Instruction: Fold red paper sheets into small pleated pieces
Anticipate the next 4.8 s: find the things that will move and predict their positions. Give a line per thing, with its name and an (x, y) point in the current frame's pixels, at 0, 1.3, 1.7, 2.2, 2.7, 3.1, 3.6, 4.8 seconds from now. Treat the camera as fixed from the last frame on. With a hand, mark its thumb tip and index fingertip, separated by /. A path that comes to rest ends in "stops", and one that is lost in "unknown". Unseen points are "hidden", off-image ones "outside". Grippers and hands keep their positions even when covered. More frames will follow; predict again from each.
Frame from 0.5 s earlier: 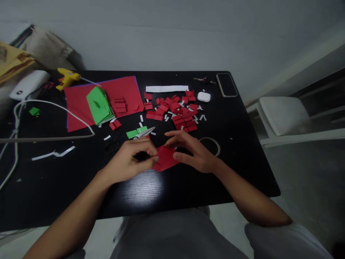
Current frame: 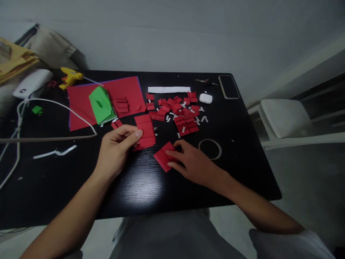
small red pleated paper piece: (144, 132) (157, 155) (160, 157) stops
red pleated paper card: (167, 156) (173, 157) stops
left hand: (145, 133)/(141, 135) (156, 154)/(151, 161) stops
right hand: (170, 162)/(167, 155) (173, 169)/(164, 163) stops

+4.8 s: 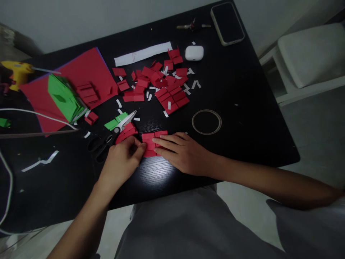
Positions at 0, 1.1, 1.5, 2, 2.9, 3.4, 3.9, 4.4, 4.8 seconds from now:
left hand: (146, 143)/(142, 151) (150, 153)/(152, 142) (153, 152)/(152, 144) (151, 153)/(153, 149) (145, 155)/(153, 150) (142, 154)/(152, 150) (145, 154)/(152, 151) stops

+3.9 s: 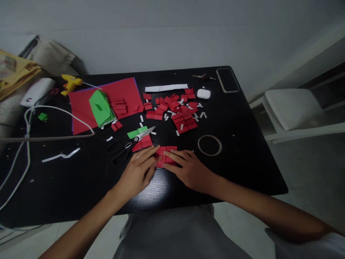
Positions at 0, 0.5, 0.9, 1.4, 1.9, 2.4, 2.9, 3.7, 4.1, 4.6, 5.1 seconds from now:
black-handled scissors: (135, 140) (135, 140) (135, 140) (135, 140) (135, 140) (135, 140) (135, 141) (105, 145) stops
small white paper scrap: hidden hidden hidden hidden hidden hidden hidden (141, 125) (141, 125) (142, 125) (175, 114)
left hand: (155, 164)/(161, 162) (154, 164)/(161, 162) (155, 164)/(161, 162) (155, 164)/(160, 163) (155, 164)/(160, 163) (155, 165)/(161, 161) (134, 146)/(132, 139) (108, 150)/(105, 148) (141, 142)/(134, 127) (149, 146)/(141, 127) (150, 147)/(144, 126)
right hand: (174, 170)/(163, 165) (174, 170)/(163, 165) (174, 170)/(163, 165) (174, 170)/(163, 165) (174, 170)/(163, 165) (174, 171)/(161, 164) (173, 170)/(160, 162) (169, 171)/(159, 163) (143, 131)/(139, 124) (143, 124)/(144, 126) (180, 114)/(175, 115)

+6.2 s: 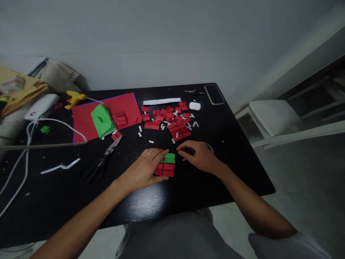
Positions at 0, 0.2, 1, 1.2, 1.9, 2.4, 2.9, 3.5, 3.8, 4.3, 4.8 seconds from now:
green and red pleated paper card: (164, 165) (160, 160) (146, 147) (146, 147) (144, 147) (135, 144) stops
stack of green paper: (103, 121) (103, 121) (103, 121) (103, 121) (103, 121) (99, 117) (90, 123) (82, 121) stops
small red pleated paper piece: (120, 119) (120, 119) (120, 119) (120, 119) (120, 119) (120, 119) (120, 119) (127, 122) (133, 135) (121, 136) (121, 136)
small white paper scrap: (177, 135) (177, 135) (177, 135) (177, 135) (204, 123) hidden hidden hidden hidden hidden hidden
left hand: (167, 177)/(170, 151) (165, 173)/(164, 146) (155, 152)/(150, 135) (155, 155)/(151, 141) (159, 169)/(158, 147) (125, 131)/(118, 118) (125, 120)/(108, 119) (128, 127)/(121, 121) (130, 133)/(127, 130) (128, 123)/(123, 116) (126, 122)/(122, 116)
right hand: (180, 152)/(176, 152) (178, 147)/(175, 144) (160, 175)/(156, 167) (176, 139)/(174, 136) (204, 124)/(202, 123) (192, 134)/(190, 130) (193, 137)/(191, 134) (195, 152)/(193, 141) (198, 154)/(192, 141) (195, 149)/(190, 139) (195, 149)/(191, 139)

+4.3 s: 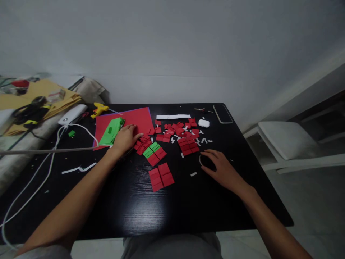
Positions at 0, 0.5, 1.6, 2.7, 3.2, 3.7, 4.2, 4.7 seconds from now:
large red paper sheet: (125, 124) (124, 125) (118, 102) (167, 158) (166, 169) (156, 167) (160, 160) hidden
left hand: (141, 133)/(137, 127) (140, 132)/(136, 127) (114, 108)/(118, 112) (147, 153)/(153, 139) (168, 163)/(157, 141) (154, 155)/(154, 146) (151, 138)/(142, 124) (172, 141)/(179, 135)
right hand: (203, 165)/(199, 155) (203, 165)/(199, 154) (203, 165)/(199, 154) (182, 148)/(184, 145) (179, 143)/(180, 139) (171, 140)/(170, 129) (176, 135)/(179, 128) (179, 145)/(181, 137)

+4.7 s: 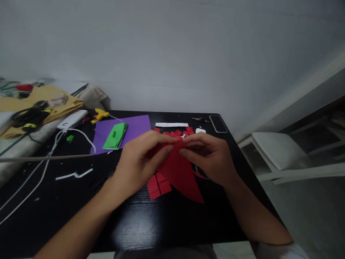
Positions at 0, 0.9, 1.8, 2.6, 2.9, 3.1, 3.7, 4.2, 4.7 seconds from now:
large red paper sheet: (179, 169) (182, 183) (181, 170) (181, 164) (179, 162) (172, 171) (174, 177) (200, 145) (182, 173)
left hand: (172, 148)/(178, 142) (172, 148)/(178, 144) (157, 138)/(152, 126) (152, 122)/(157, 130) (155, 126)/(157, 131) (162, 132)/(158, 142) (169, 156)/(161, 164) (157, 131)/(154, 123) (182, 160)/(186, 155)
right hand: (178, 152)/(180, 145) (184, 145)/(181, 147) (202, 130)/(203, 131) (202, 126)/(202, 129) (203, 125)/(203, 128) (200, 130)/(200, 127) (193, 135)/(194, 138) (210, 122)/(210, 128) (195, 142)/(195, 148)

